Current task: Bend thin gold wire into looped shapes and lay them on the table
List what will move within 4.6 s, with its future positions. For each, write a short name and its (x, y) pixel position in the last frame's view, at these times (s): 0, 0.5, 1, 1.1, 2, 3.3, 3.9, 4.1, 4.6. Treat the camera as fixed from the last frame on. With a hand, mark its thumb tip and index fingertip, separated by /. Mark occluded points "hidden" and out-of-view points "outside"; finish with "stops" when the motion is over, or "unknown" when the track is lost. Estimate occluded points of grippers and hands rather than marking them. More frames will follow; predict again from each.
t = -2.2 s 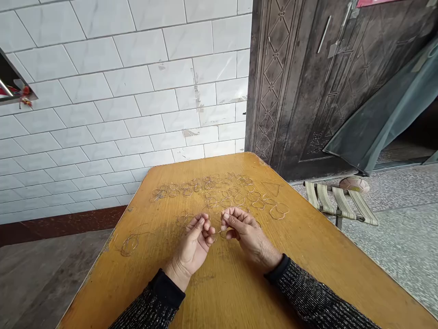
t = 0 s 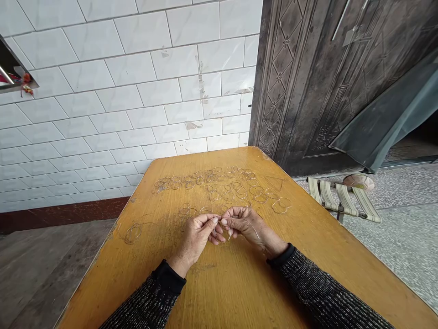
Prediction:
left hand: (219, 218)/(222, 224) (215, 220)/(216, 227) (215, 219)/(215, 226) (214, 218)/(214, 225) (218, 220)/(218, 229) (224, 235)/(219, 224) (226, 232)/(216, 225) (226, 231)/(216, 225) (210, 213)/(215, 214)
right hand: (220, 220)/(226, 225) (222, 215)/(225, 223) (224, 217)/(224, 223) (224, 218)/(224, 224) (216, 225)/(220, 223) (226, 211)/(228, 215) stops

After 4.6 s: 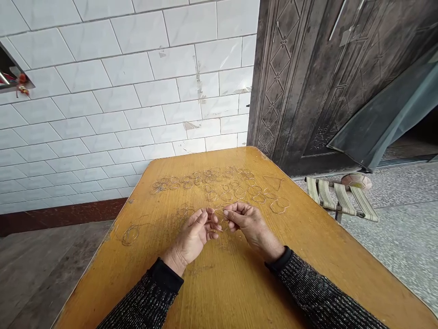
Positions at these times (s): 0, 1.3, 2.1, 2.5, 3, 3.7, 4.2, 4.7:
thin gold wire: (219, 219) (215, 225) (212, 225) (214, 223) (214, 225) (207, 224) (214, 221) (216, 219)
left hand: (207, 214)/(213, 214) (215, 218)/(215, 223) (202, 210)/(216, 215) (219, 225)/(219, 213) (212, 217)/(218, 213) (199, 208)/(201, 211) (205, 214)/(208, 217) (208, 216)/(210, 227)
right hand: (224, 210)/(226, 212) (216, 221)/(217, 226) (219, 217)/(220, 214) (218, 218)/(221, 214) (216, 221)/(217, 219) (214, 222)/(204, 230) (231, 208)/(224, 210) (227, 210)/(215, 215)

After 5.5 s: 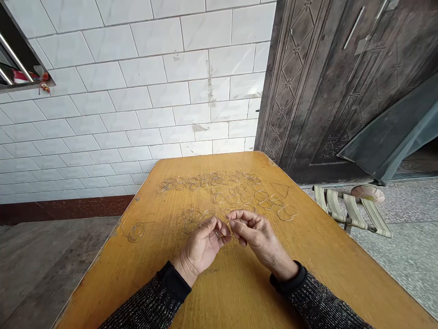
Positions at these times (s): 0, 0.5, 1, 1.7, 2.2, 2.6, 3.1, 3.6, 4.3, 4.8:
left hand: (216, 218)/(219, 230) (220, 224)/(221, 234) (221, 224)/(221, 233) (223, 227)/(223, 235) (226, 230)/(225, 236) (219, 224)/(221, 231) (224, 227)/(222, 227) (228, 231)/(228, 233) (226, 227)/(229, 237) (227, 228)/(226, 240)
right hand: (229, 222)/(228, 222) (231, 234)/(227, 243) (231, 235)/(228, 245) (231, 229)/(228, 236) (234, 233)/(227, 236) (235, 226)/(227, 230) (231, 223)/(231, 227) (231, 219)/(231, 221) (238, 211)/(240, 217) (236, 213)/(238, 221)

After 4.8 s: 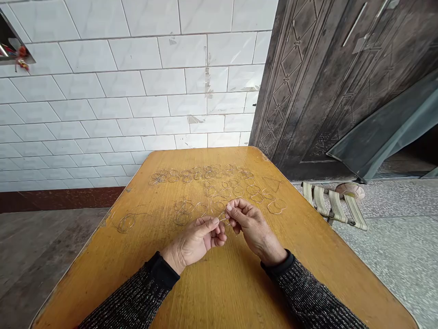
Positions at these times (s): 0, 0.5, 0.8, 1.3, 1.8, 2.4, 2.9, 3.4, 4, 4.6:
thin gold wire: (222, 218) (222, 220) (222, 221) (221, 223) (221, 224) (219, 220) (222, 222) (219, 219) (216, 223) (217, 225)
left hand: (218, 220)/(216, 232) (222, 227)/(221, 235) (224, 231)/(225, 237) (225, 240)/(229, 244) (229, 240)/(231, 248) (226, 240)/(227, 246) (220, 226)/(223, 230) (217, 219)/(216, 227) (214, 218)/(211, 225) (216, 220)/(215, 229)
right hand: (227, 205)/(230, 213) (226, 210)/(229, 214) (227, 212)/(226, 211) (225, 212)/(225, 214) (226, 213)/(223, 213) (225, 212)/(225, 213) (223, 219)/(226, 220) (219, 223)/(225, 228) (219, 221)/(222, 224) (217, 220)/(222, 224)

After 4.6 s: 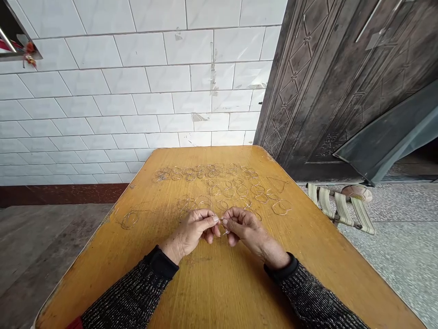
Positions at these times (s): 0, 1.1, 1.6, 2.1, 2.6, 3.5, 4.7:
left hand: (220, 219)/(219, 228) (219, 218)/(219, 226) (212, 207)/(212, 216) (215, 214)/(211, 222) (215, 217)/(211, 222) (217, 215)/(217, 221) (224, 220)/(221, 230)

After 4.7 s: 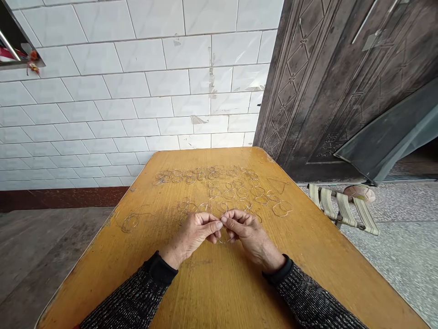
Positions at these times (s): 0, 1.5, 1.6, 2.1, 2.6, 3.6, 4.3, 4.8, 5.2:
thin gold wire: (222, 227) (222, 224) (223, 224) (222, 223) (223, 223) (219, 219) (227, 233) (227, 234) (228, 225)
left hand: (224, 222)/(221, 232) (215, 214)/(211, 213) (214, 214)/(211, 213) (216, 215)/(212, 215) (217, 215)/(216, 218) (216, 217)/(213, 215) (228, 239)/(225, 238) (230, 240)/(227, 239) (228, 232)/(225, 235)
right hand: (222, 218)/(226, 226) (226, 211)/(227, 218) (226, 211)/(227, 218) (226, 211)/(227, 218) (227, 209)/(228, 218) (224, 214)/(224, 222) (225, 218)/(222, 216) (223, 221)/(227, 225) (230, 211)/(236, 218)

